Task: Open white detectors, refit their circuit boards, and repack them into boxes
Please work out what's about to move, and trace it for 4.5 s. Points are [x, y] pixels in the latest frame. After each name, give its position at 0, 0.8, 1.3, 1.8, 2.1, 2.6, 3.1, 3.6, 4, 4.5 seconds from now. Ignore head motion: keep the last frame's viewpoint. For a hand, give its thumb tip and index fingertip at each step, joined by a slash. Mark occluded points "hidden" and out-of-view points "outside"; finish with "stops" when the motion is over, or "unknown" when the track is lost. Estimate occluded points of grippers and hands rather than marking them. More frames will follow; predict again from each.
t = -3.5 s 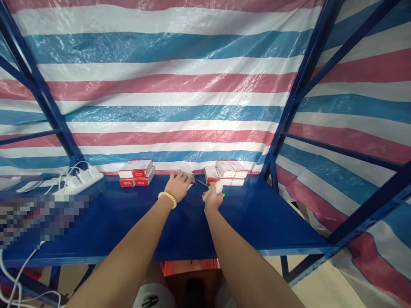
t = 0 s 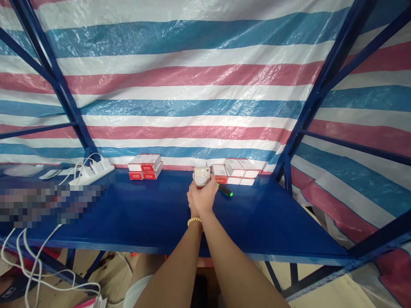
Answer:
red and white detector box: hidden hidden [198, 178] [195, 180] [196, 182] [199, 179] [201, 189] [203, 194] [208, 191] [206, 190]
white detector: [202, 175] [199, 168] [200, 164] [202, 172] [206, 177] [201, 175] hidden hidden hidden hidden
right hand: [195, 181]/[208, 172] [198, 179]/[204, 170] [203, 166]/[206, 154] [203, 177]/[208, 168] [206, 182]/[209, 175] [200, 184]/[207, 173] [208, 179]/[209, 175] [210, 179]/[211, 177] [216, 176]/[217, 179] [210, 180]/[210, 176]

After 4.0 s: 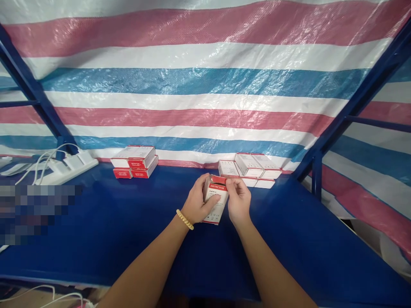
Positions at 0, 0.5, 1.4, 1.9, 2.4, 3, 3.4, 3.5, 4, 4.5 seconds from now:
red and white detector box: [215, 200] [212, 199] [210, 181] [216, 181] [211, 176] [226, 177] [236, 170] [236, 170] [234, 165] [234, 165]
left hand: [217, 197]/[207, 174] [214, 192]/[207, 177] [213, 198]/[202, 172] [211, 200]/[205, 184] [214, 194]/[204, 177] [218, 205]/[218, 178] [218, 200]/[217, 181] [216, 198]/[215, 181] [205, 189]/[205, 179] [158, 172]/[145, 165]
right hand: [227, 180]/[227, 184] [218, 185]/[217, 179] [209, 192]/[216, 171] [218, 184]/[231, 169] [214, 193]/[225, 168] [221, 182]/[234, 171] [238, 177]/[249, 179] [239, 178]/[248, 181] [229, 184]/[229, 178] [230, 185]/[229, 183]

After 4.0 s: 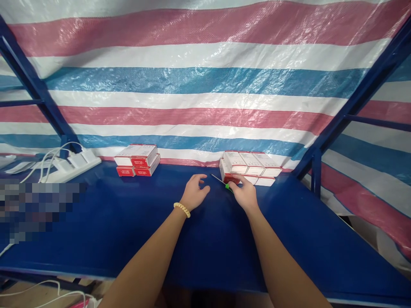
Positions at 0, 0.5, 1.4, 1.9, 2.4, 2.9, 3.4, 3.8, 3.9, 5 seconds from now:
red and white detector box: [144, 157] [144, 157] [143, 156] [147, 156] [153, 156] [159, 155] [158, 156] [162, 164] [167, 162] [210, 186]
left hand: [207, 186]/[207, 177] [161, 170]/[147, 163] [160, 169]/[147, 164] [163, 168]/[148, 159] [165, 170]/[144, 157] [168, 173]/[156, 159] [171, 171]/[163, 162] [158, 164]/[155, 163] [162, 162]/[159, 162] [210, 197]/[210, 175]
right hand: [230, 181]/[230, 176] [232, 182]/[231, 181] [230, 183]/[229, 183] [229, 183]/[228, 184] [229, 184]/[227, 184] [228, 184]/[226, 184] [227, 185]/[226, 185] [227, 185]/[226, 185] [227, 183]/[226, 184] [212, 192]/[214, 181]

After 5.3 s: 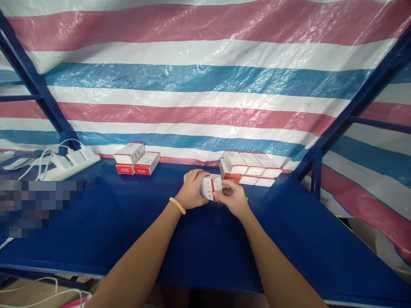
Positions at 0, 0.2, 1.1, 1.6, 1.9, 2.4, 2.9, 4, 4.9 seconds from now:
red and white detector box: [209, 187] [210, 188] [208, 188] [210, 180] [208, 184] [208, 181] [209, 177] [199, 182] [205, 176]
left hand: [209, 199]/[210, 175] [209, 200]/[212, 177] [208, 200]/[211, 176] [214, 193]/[215, 176] [212, 194]/[220, 180] [213, 191]/[215, 176] [215, 187]/[210, 162] [202, 191]/[218, 174] [200, 174]/[193, 165]
right hand: [213, 193]/[215, 183] [214, 195]/[215, 186] [221, 193]/[218, 188] [233, 174]/[227, 178] [223, 177]/[222, 179] [223, 187]/[224, 171] unknown

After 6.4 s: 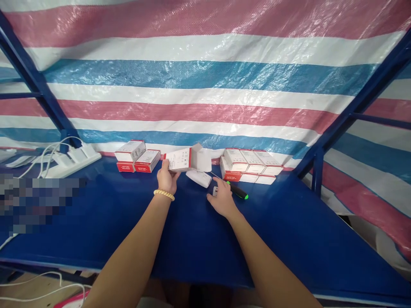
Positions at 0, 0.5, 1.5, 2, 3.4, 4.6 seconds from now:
red and white detector box: [181, 160] [201, 172] [165, 158] [169, 158] stops
white detector with antenna: [199, 178] [199, 178] [206, 180] [209, 177] [218, 184] [216, 179]
left hand: [167, 159]/[170, 159] [188, 170]/[186, 159] [176, 168]/[155, 162] [195, 172]/[192, 164] [211, 182]/[211, 177] [215, 188]/[212, 177]
right hand: [209, 194]/[211, 177] [218, 178]/[215, 176] [221, 178]/[219, 180] [216, 187]/[216, 176] [220, 176]/[216, 175] [232, 176]/[216, 168]

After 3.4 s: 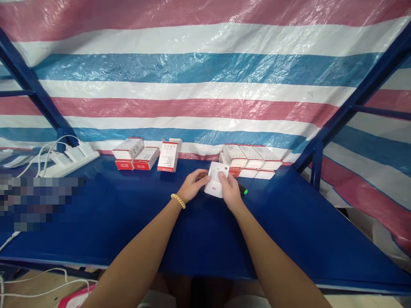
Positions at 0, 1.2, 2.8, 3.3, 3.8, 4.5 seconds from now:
white detector with antenna: [216, 180] [215, 175] [185, 184] [204, 182] [205, 184] [209, 179]
left hand: [210, 178]/[210, 173] [215, 184]/[211, 173] [190, 174]/[188, 176] [205, 172]/[198, 175] [204, 174]/[196, 177] [204, 172]/[200, 173]
right hand: [219, 172]/[215, 171] [231, 172]/[215, 164] [272, 164]/[266, 174] [220, 175]/[221, 176] [219, 174]/[221, 178] [224, 171]/[226, 179]

